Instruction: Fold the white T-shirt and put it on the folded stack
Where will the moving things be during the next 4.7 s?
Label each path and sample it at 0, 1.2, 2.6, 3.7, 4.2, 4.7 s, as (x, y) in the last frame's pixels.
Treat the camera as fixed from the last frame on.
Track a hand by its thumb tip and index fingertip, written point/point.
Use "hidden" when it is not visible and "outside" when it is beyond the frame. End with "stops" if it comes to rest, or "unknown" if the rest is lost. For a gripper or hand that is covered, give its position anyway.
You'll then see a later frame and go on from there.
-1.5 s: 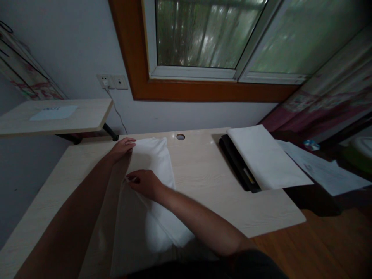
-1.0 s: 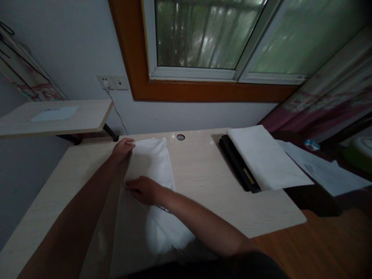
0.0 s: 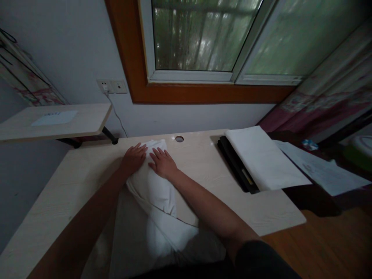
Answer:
white T-shirt: (151, 208) (153, 210) (169, 204) (171, 196) (168, 188) (165, 195)
left hand: (144, 154)/(148, 148) (135, 181)/(139, 173) (152, 175)/(157, 170) (141, 206)/(145, 203) (168, 217)/(175, 202) (146, 223)/(148, 221)
right hand: (150, 163)/(152, 153) (170, 181)/(165, 178) (179, 169)/(176, 163) (210, 186)/(213, 186) (181, 229)/(176, 221) (183, 173)/(179, 168)

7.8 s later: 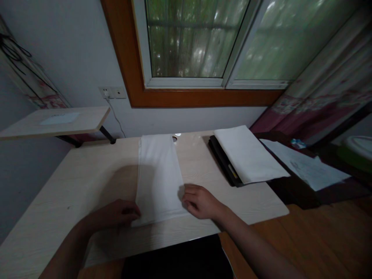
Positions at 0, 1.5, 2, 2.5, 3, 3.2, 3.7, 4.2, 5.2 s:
white T-shirt: (159, 180) (155, 180) (159, 178) (157, 185) (158, 187) (159, 190) (156, 193) stops
left hand: (137, 215)/(138, 217) (139, 156)/(138, 152) (154, 166)/(154, 157) (149, 168)/(146, 158) (149, 171)/(144, 161) (149, 177)/(145, 166) (141, 158)/(139, 156) (138, 153)/(138, 152) (158, 154)/(157, 146)
right hand: (187, 204)/(186, 207) (166, 205)/(160, 192) (165, 207)/(160, 190) (166, 186)/(163, 176) (168, 179)/(168, 166) (170, 184)/(169, 170) (171, 187)/(169, 173) stops

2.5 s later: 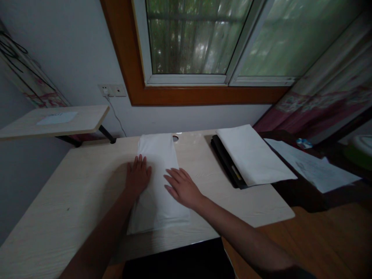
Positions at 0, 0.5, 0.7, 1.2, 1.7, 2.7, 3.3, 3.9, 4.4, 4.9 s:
white T-shirt: (158, 186) (159, 189) (159, 192) (157, 195) stops
left hand: (149, 168)/(146, 158) (149, 172)/(145, 162) (150, 178)/(145, 166) (141, 159)/(139, 156) (139, 153)/(139, 152) (158, 154)/(158, 146) (152, 153)/(151, 144) unknown
right hand: (167, 188)/(164, 177) (170, 180)/(169, 167) (171, 185)/(170, 171) (172, 189)/(171, 174) (172, 189)/(171, 175) (172, 189)/(171, 175) (172, 189)/(171, 175) (171, 187)/(170, 173) (155, 160)/(158, 150) (163, 161)/(168, 150)

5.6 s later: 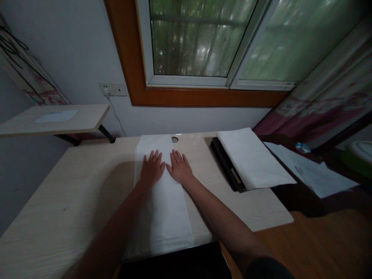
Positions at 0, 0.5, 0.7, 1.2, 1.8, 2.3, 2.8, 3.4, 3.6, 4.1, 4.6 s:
left hand: (163, 163)/(162, 154) (152, 167)/(150, 157) (149, 169)/(147, 159) (148, 170)/(147, 160) (156, 185)/(157, 172) (151, 187)/(152, 174) (129, 183)/(129, 171) (131, 185)/(139, 175) (131, 185)/(139, 177) (130, 184)/(136, 182) (130, 185)/(135, 184)
right hand: (168, 164)/(171, 154) (169, 166)/(172, 155) (170, 166)/(172, 155) (156, 180)/(158, 166) (165, 183)/(167, 168) (166, 183)/(168, 169) (166, 183)/(169, 169) (167, 183)/(168, 170) (174, 178)/(172, 171) stops

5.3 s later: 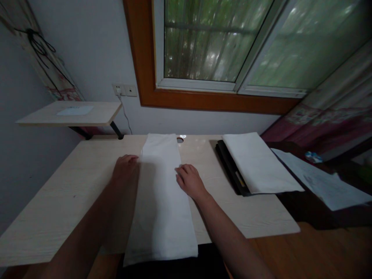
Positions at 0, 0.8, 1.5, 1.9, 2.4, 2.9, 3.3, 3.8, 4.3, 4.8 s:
left hand: (136, 160)/(139, 160) (143, 148)/(142, 147) (141, 150)/(136, 141) (140, 151)/(143, 144) (157, 155)/(157, 147) (157, 157)/(158, 149) (158, 167)/(160, 157) (169, 160)/(171, 152) (159, 147)/(158, 140) (149, 141)/(146, 135)
right hand: (178, 176)/(176, 170) (178, 176)/(176, 170) (177, 177)/(176, 170) (174, 180)/(175, 170) (175, 179)/(173, 169) (175, 175)/(174, 175) (174, 178)/(176, 182) (174, 181)/(169, 174) stops

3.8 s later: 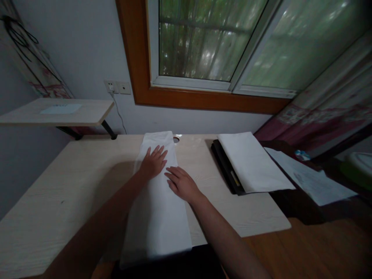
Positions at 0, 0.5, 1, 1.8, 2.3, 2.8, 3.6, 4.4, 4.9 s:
white T-shirt: (158, 199) (155, 200) (154, 199) (153, 200) (155, 199) (153, 198) (154, 199) (154, 178) (154, 179)
left hand: (165, 161)/(167, 152) (155, 147)/(153, 140) (143, 141)/(140, 135) (141, 141)/(138, 135) (147, 178)/(149, 166) (141, 175)/(146, 165) (125, 215)/(140, 212) (130, 181)/(139, 174) (128, 198)/(143, 197)
right hand: (169, 182)/(164, 175) (169, 184)/(163, 175) (168, 184)/(163, 174) (166, 187)/(163, 176) (167, 185)/(163, 175) (179, 176)/(172, 168) (179, 213)/(174, 211) (177, 170)/(173, 166) (178, 194)/(172, 194)

